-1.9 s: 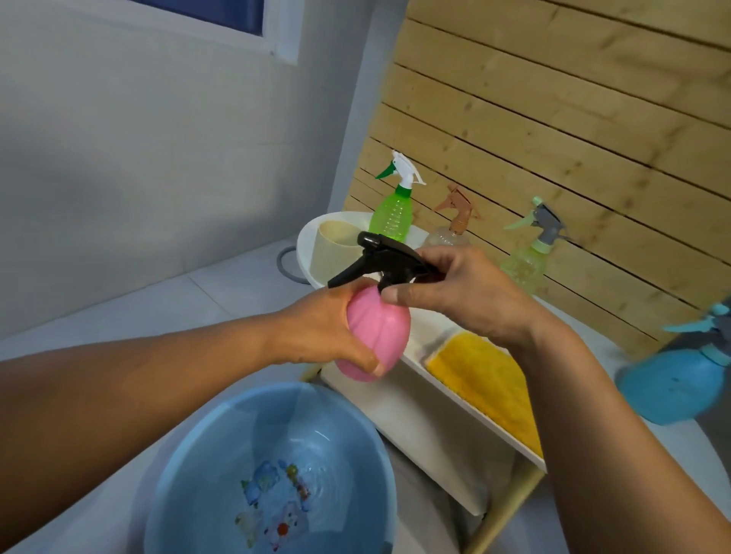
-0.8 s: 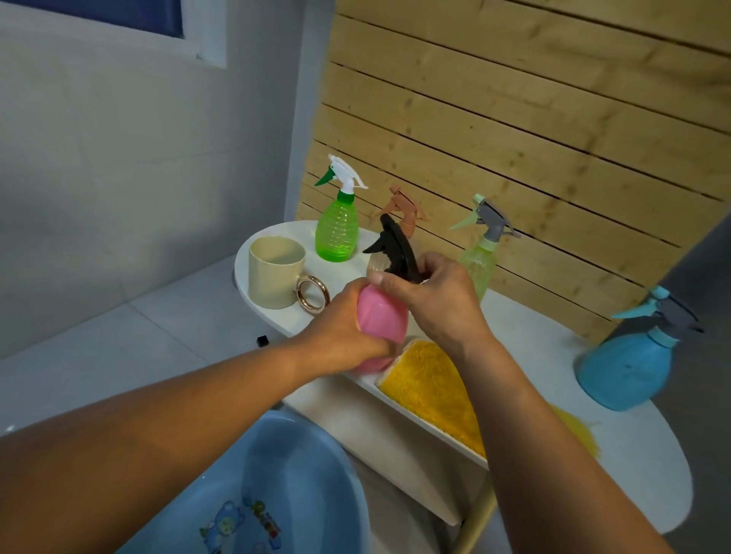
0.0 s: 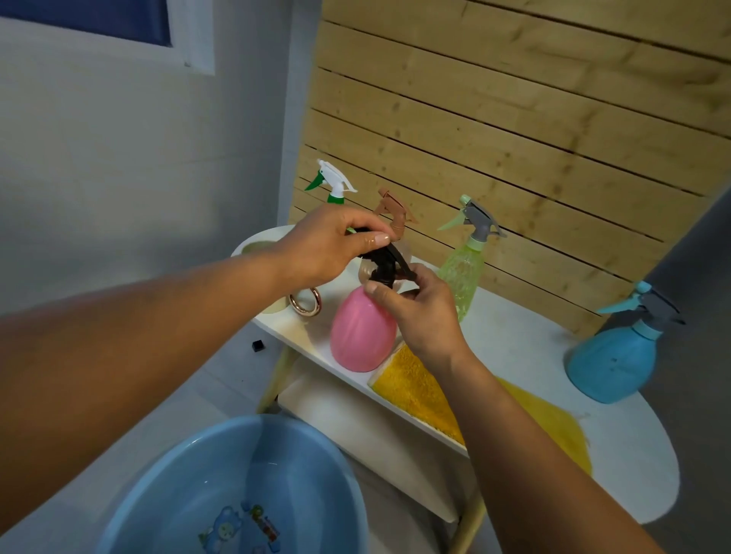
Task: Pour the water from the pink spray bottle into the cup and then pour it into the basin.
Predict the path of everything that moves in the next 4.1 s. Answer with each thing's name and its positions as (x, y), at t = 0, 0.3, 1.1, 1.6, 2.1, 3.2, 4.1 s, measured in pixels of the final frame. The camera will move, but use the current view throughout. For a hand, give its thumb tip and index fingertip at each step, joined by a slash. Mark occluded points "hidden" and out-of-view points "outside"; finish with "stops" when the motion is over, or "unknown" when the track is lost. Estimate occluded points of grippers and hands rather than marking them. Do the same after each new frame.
pink spray bottle with black trigger: (367, 320) (367, 318) (372, 318) (378, 318) (378, 317) (376, 316) (490, 286)
left hand: (382, 237)/(396, 236) (375, 246)/(354, 190) (387, 345)/(376, 285) (390, 341)/(374, 284) (398, 342)/(379, 292) (396, 348)/(362, 291) (482, 332)/(467, 271)
right hand: (368, 279)/(382, 265) (376, 276)/(379, 269) (371, 280)/(378, 273) (373, 276)/(383, 273) (373, 274)/(390, 268) (370, 273)/(387, 273) (507, 244)/(506, 244)

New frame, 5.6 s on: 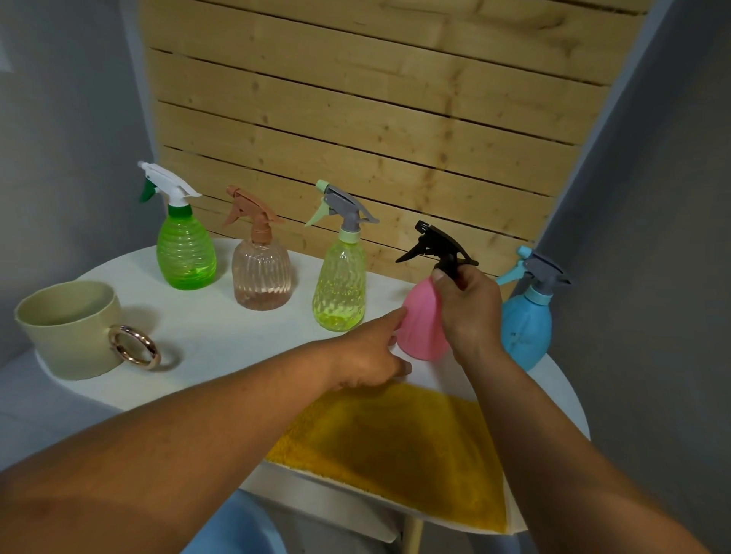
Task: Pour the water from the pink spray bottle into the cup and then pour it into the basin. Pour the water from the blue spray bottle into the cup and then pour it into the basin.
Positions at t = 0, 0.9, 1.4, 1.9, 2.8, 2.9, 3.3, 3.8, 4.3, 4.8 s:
blue spray bottle body: (525, 330) (525, 330) (515, 336) (504, 289) (78, 376) (29, 408) outside outside outside outside
grey and blue spray head with tube: (539, 271) (539, 271) (530, 260) (558, 151) (19, 265) outside outside outside (14, 502) (54, 467)
left hand: (409, 368)/(403, 304) (412, 345)/(410, 285) (417, 334)/(412, 270) (400, 353)/(390, 262) (26, 480)/(85, 334) outside/(35, 366) outside outside outside outside
right hand: (441, 266)/(445, 262) (515, 231)/(513, 218) (523, 272)/(513, 262) (531, 170)/(520, 165) (127, 234)/(125, 226) (91, 271)/(99, 261) outside outside/(12, 522) outside/(60, 461) (33, 506)/(86, 435)

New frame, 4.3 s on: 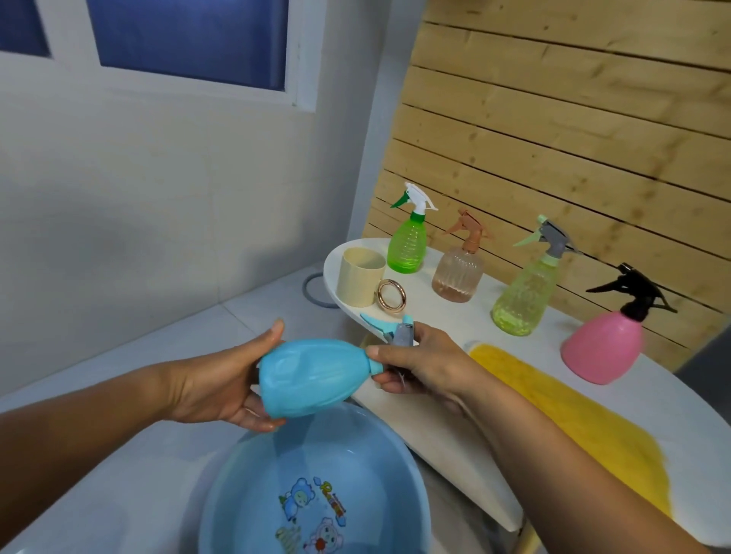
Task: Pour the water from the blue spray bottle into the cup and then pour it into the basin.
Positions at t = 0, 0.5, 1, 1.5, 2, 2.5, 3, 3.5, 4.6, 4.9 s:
blue spray bottle body: (314, 376) (328, 367) (335, 360) (329, 351) (306, 344) (320, 345) (302, 358) (283, 366) (257, 406) (252, 409)
grey and blue spray head with tube: (400, 338) (413, 330) (418, 333) (434, 314) (488, 337) (461, 342) (448, 344) stops
cream cup with gold ring handle: (361, 276) (361, 276) (361, 276) (361, 276) (361, 276) (361, 276) (361, 276) (350, 266) (343, 465) (342, 471)
left hand: (290, 325)/(311, 364) (306, 349)/(318, 356) (317, 393)/(322, 351) (308, 319)/(326, 370) (280, 318)/(302, 349) (295, 344)/(312, 350) (293, 394)/(311, 356) (277, 417)/(292, 338) (242, 449)/(270, 377) (241, 449)/(267, 379)
right hand: (366, 351)/(379, 338) (380, 351)/(389, 330) (386, 347)/(392, 335) (406, 331)/(413, 310) (467, 333)/(480, 337) (464, 331)/(483, 342) (399, 274)/(400, 291) (379, 268)/(380, 288) (358, 469)/(356, 472) (352, 487)/(350, 481)

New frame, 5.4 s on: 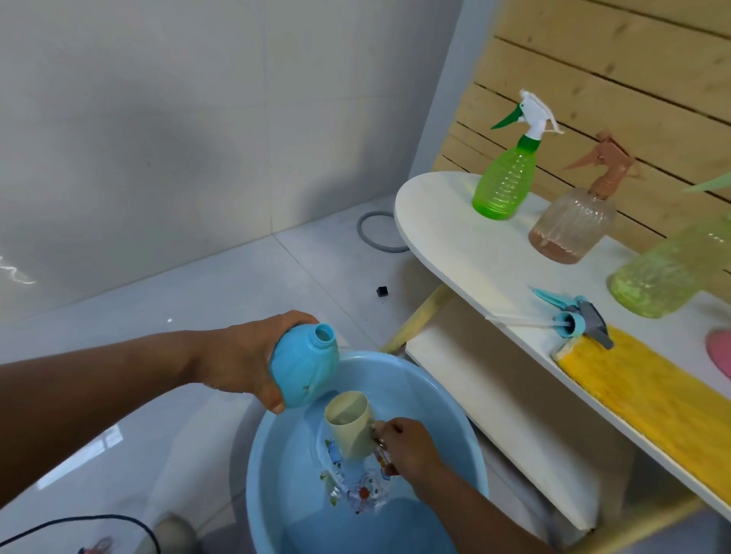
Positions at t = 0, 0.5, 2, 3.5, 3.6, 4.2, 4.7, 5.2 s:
blue spray bottle body: (304, 364) (297, 359) (341, 372) (354, 370) (356, 372) (349, 372) (330, 369) (326, 351)
cream cup with gold ring handle: (351, 424) (376, 371) (401, 305) (423, 284) (421, 282) (416, 305) (402, 401) (395, 430)
left hand: (283, 408)/(320, 335) (273, 415)/(311, 329) (320, 420)/(357, 337) (333, 420)/(371, 333) (335, 420)/(372, 334) (323, 415)/(365, 343) (308, 414)/(344, 342) (310, 395)/(335, 319)
right hand: (380, 426)/(379, 447) (414, 360)/(426, 390) (447, 309)/(459, 324) (464, 317)/(475, 317) (459, 319)/(474, 317) (454, 319)/(478, 339) (429, 386)/(433, 392) (411, 433)/(405, 429)

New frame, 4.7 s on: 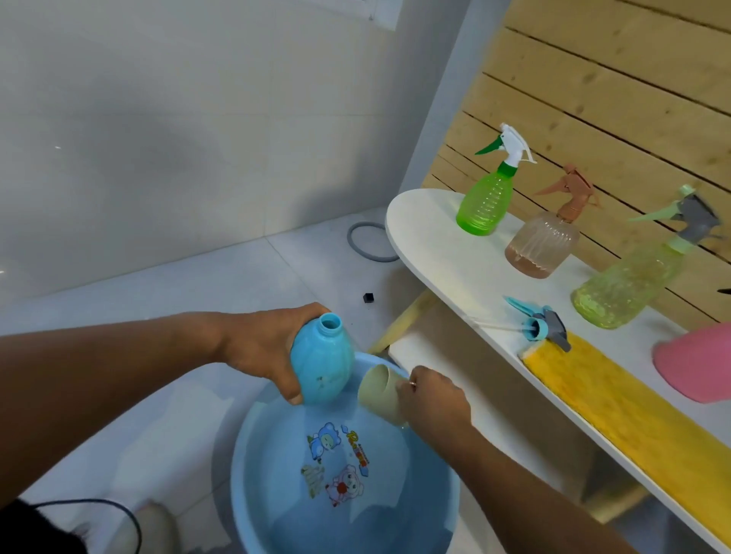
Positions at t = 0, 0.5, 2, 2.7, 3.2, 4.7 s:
blue spray bottle body: (321, 359) (318, 342) (320, 369) (331, 361) stops
cream cup with gold ring handle: (385, 394) (375, 426) (381, 304) (387, 297) (391, 291) (390, 277)
left hand: (299, 398)/(336, 335) (301, 382)/(328, 314) (295, 409)/(333, 340) (312, 401)/(346, 329) (316, 400)/(350, 327) (317, 398)/(353, 326)
right hand: (410, 381)/(413, 388) (391, 429)/(384, 426) (426, 305)/(435, 334) (426, 304)/(431, 316) (427, 303)/(434, 309) (421, 311)/(431, 311)

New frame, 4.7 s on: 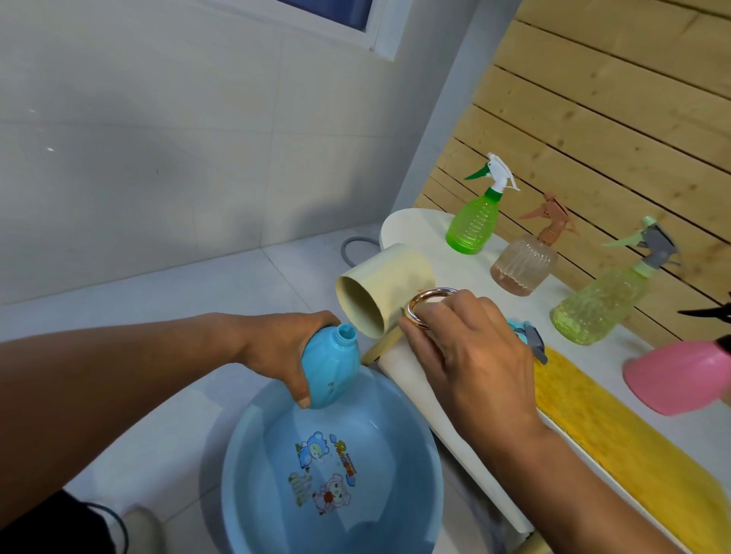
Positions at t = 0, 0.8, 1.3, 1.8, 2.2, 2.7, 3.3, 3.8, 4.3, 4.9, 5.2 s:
blue spray bottle body: (330, 364) (303, 369) (309, 368) (302, 361) (294, 363) (305, 370) (327, 376) (330, 373) stops
cream cup with gold ring handle: (385, 289) (365, 387) (359, 419) (317, 428) (318, 419) (378, 356) (385, 315) (387, 313) (391, 308) (398, 303) (397, 299)
left hand: (312, 402)/(347, 334) (279, 405)/(316, 346) (291, 402)/(322, 343) (289, 397)/(316, 340) (275, 397)/(305, 339) (278, 408)/(317, 345) (306, 412)/(341, 348) (310, 408)/(344, 340) stops
right hand: (412, 320)/(421, 320) (394, 375)/(398, 397) (372, 431)/(366, 426) (325, 442)/(325, 454) (343, 419)/(347, 441) (412, 351)/(424, 380) (428, 318)/(436, 338) (426, 321)/(432, 333) (427, 318)/(433, 324) stops

